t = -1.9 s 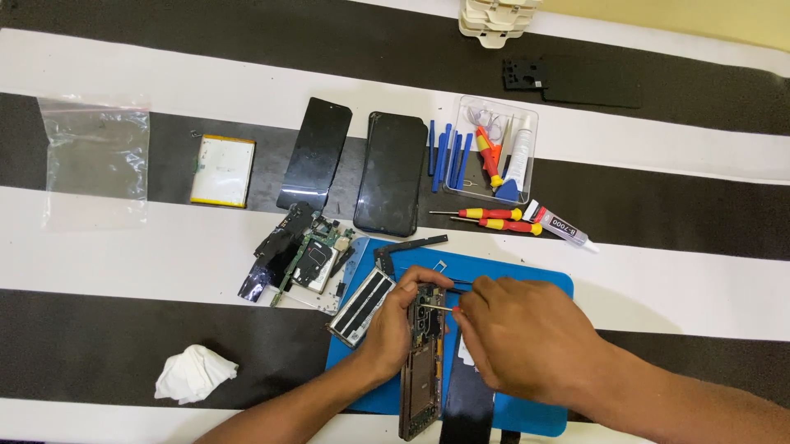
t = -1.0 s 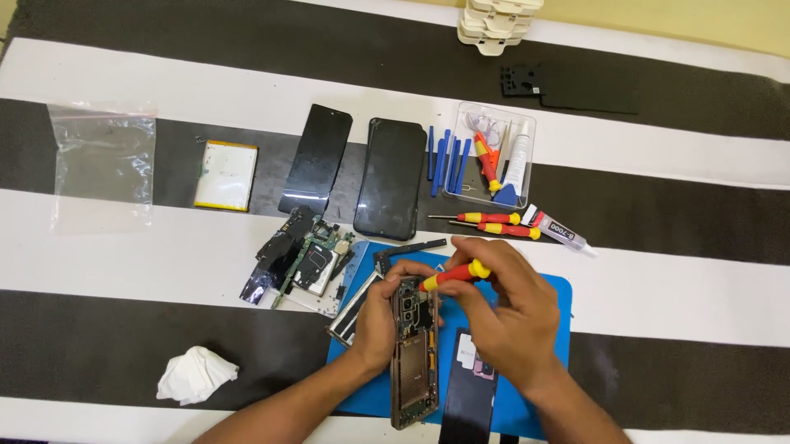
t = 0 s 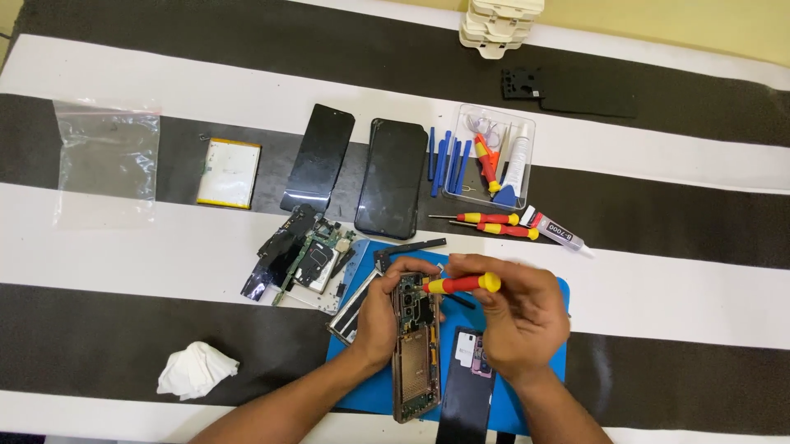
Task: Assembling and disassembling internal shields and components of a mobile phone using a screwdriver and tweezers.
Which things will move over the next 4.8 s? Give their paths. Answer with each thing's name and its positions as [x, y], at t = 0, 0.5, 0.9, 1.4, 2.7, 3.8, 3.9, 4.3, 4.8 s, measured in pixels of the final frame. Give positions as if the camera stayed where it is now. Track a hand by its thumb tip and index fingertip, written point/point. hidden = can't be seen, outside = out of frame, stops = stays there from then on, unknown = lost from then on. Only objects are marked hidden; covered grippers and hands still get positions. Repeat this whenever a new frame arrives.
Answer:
opened bronze phone frame: [417, 348] [417, 347] [417, 347] [417, 346] [416, 346] [416, 346] [416, 347] [417, 346] [419, 364]
red and yellow screwdriver: [459, 284] [459, 284] [457, 280] [463, 274] [461, 269] [463, 266] [464, 267] [502, 249] [498, 226]
green motherboard with camera modules: [417, 305] [417, 304] [417, 303] [417, 303] [416, 303] [417, 302] [418, 302] [418, 302] [429, 323]
left hand: [394, 274]/[435, 274] [394, 272]/[433, 275] [393, 272]/[433, 273] [394, 271]/[434, 272] [394, 271]/[434, 272] [393, 269]/[433, 272] [393, 271]/[433, 272] [395, 270]/[436, 273] [416, 291]/[453, 298]
right hand: [485, 286]/[486, 261] [487, 287]/[505, 255] [469, 284]/[503, 251] [470, 285]/[488, 253] [478, 277]/[490, 234] [467, 270]/[485, 234] [465, 271]/[485, 234] [508, 245]/[531, 206] [510, 215]/[530, 180]

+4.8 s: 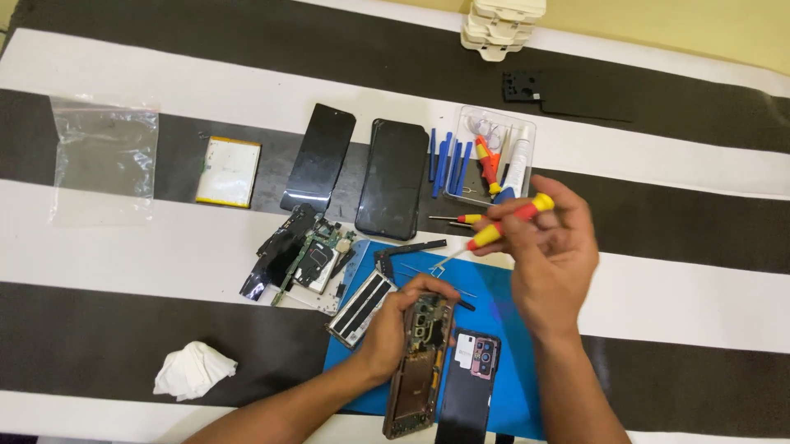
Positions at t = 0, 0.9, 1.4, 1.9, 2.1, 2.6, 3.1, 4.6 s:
opened bronze phone frame: [418, 365] [422, 372] [418, 368] [409, 349] [405, 343] [397, 332] [384, 314] [381, 316]
red and yellow screwdriver: [499, 228] [380, 227] [404, 221] [496, 276] [481, 276] [487, 280] hidden [477, 274]
metal tweezers: [447, 284] [447, 284] [447, 284] [447, 284] [447, 284] [447, 284] [447, 284] [409, 298]
green motherboard with camera modules: [428, 324] [435, 330] [430, 326] [415, 308] [406, 298] [390, 285] [366, 271] [366, 274]
left hand: [415, 292]/[452, 299] [419, 296]/[455, 297] [417, 293]/[458, 306] [400, 269]/[448, 273] [385, 263]/[434, 265] [357, 258]/[409, 246] [329, 252]/[379, 229] [334, 251]/[380, 235]
right hand: [511, 216]/[530, 182] [377, 223]/[386, 196] [403, 209]/[415, 184] [484, 265]/[488, 233] [469, 275]/[469, 240] [480, 273]/[481, 234] [458, 282]/[456, 264] [427, 329]/[429, 315]

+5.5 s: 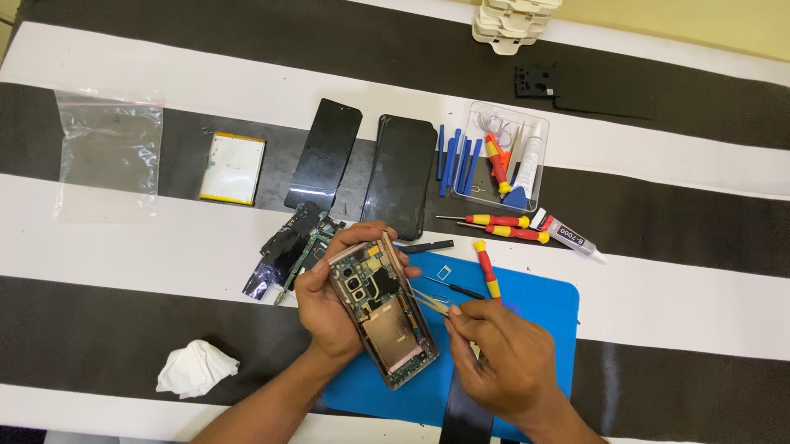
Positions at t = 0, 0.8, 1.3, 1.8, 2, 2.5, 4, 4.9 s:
opened bronze phone frame: [384, 310] [358, 289] [362, 292] [365, 294] [367, 296] [371, 302] [371, 307] [376, 311]
metal tweezers: [438, 306] [435, 315] [434, 320] [436, 324] [433, 324] [433, 329] [446, 339] [443, 334]
green motherboard with camera modules: [367, 275] [329, 254] [331, 253] [337, 256] [340, 257] [349, 260] [349, 271] [355, 275]
left hand: [329, 262]/[381, 240] [282, 249]/[323, 216] [285, 244]/[331, 214] [294, 246]/[337, 216] [296, 244]/[340, 215] [308, 241]/[354, 218] [302, 258]/[358, 234] [311, 257]/[365, 238]
right hand: [448, 326]/[455, 322] [445, 339]/[443, 324] [451, 342]/[451, 327] [446, 343]/[448, 334] [440, 344]/[448, 337] [441, 344]/[449, 341] [442, 342]/[437, 326] [444, 340]/[436, 324]

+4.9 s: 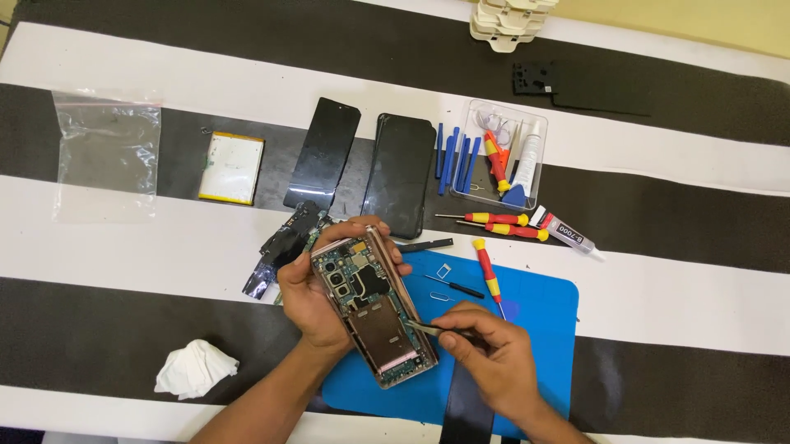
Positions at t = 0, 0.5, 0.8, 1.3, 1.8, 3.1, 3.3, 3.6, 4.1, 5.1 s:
opened bronze phone frame: [375, 308] [382, 315] [383, 316] [386, 318] [392, 321] [397, 326] [393, 325] [396, 329] [389, 340] [394, 341]
metal tweezers: [442, 331] [443, 327] [445, 326] [443, 322] [447, 318] [458, 307] [483, 282] [458, 284] [468, 285] [468, 285]
green motherboard with camera modules: [354, 273] [363, 281] [366, 283] [369, 284] [377, 283] [389, 288] [387, 283] [393, 284] [397, 286] [406, 291]
left hand: [310, 255]/[364, 236] [323, 259]/[380, 244] [325, 261]/[382, 245] [327, 262]/[386, 248] [341, 263]/[397, 249] [356, 261]/[413, 245] [356, 257]/[408, 239] [360, 260]/[410, 238] [365, 265]/[412, 243] [365, 265]/[414, 243]
right hand: [443, 337]/[435, 321] [443, 333]/[437, 319] [447, 331]/[443, 315] [444, 326]/[436, 311] [444, 322]/[439, 308] [453, 313]/[450, 297] [479, 288]/[481, 273] [458, 311]/[466, 288] [422, 325]/[424, 284] [427, 312]/[423, 313]

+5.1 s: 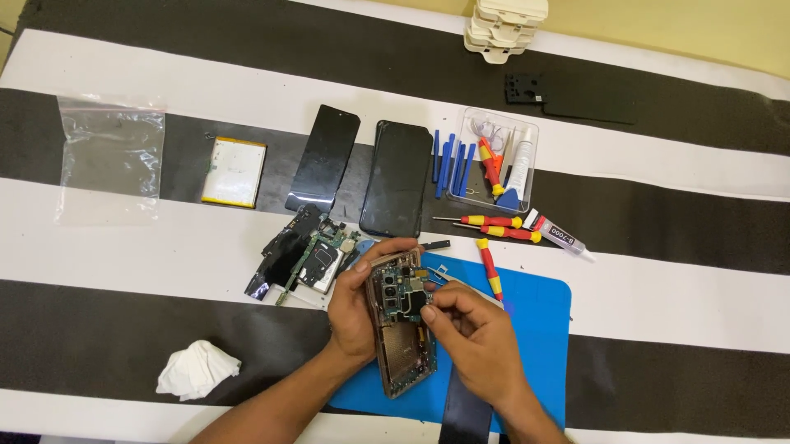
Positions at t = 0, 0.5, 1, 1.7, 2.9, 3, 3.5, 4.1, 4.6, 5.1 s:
opened bronze phone frame: [402, 326] [402, 327] [404, 335] [405, 363] [415, 370] stops
green motherboard with camera modules: [406, 290] [423, 286] [474, 286] [499, 279] [465, 353] [464, 354] [444, 338] [458, 339] [452, 325] [461, 339]
left hand: [367, 264]/[414, 243] [362, 261]/[413, 243] [397, 259]/[436, 261] [415, 314]/[424, 278] [480, 379]/[477, 320] [488, 399]/[469, 318] [440, 351]/[439, 328] [457, 359]/[452, 300] [450, 352]/[431, 284] [457, 345]/[450, 294]
right hand: [426, 310]/[422, 311] [445, 308]/[442, 306] [494, 307]/[486, 302] [510, 307]/[506, 298] [487, 367]/[494, 360] [484, 372]/[492, 364] [478, 369]/[501, 351] [480, 359]/[471, 344] [470, 340]/[464, 332] [480, 332]/[475, 348]

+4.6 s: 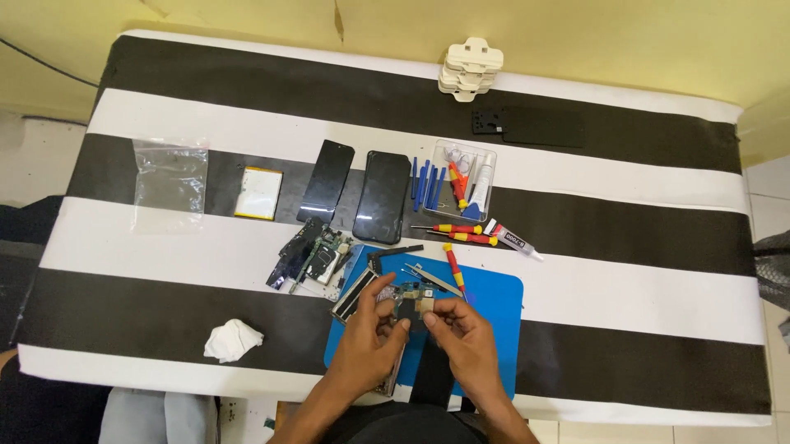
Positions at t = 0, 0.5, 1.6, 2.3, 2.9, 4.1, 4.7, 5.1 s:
green motherboard with camera modules: [412, 305] [417, 314] [389, 291] [358, 278] [339, 246] [353, 250] [347, 254] [346, 252]
left hand: [407, 321]/[397, 274] [407, 314]/[409, 281] [391, 331]/[363, 287] [355, 303]/[340, 318] [315, 306]/[320, 299] [297, 290]/[288, 292] [285, 288]/[280, 293] [283, 288]/[277, 289]
right hand: [427, 317]/[425, 311] [434, 310]/[431, 322] [399, 277]/[399, 294] [376, 275]/[380, 287] [357, 243]/[362, 260] [371, 246]/[373, 262] [362, 244]/[365, 260] [361, 245]/[362, 259]

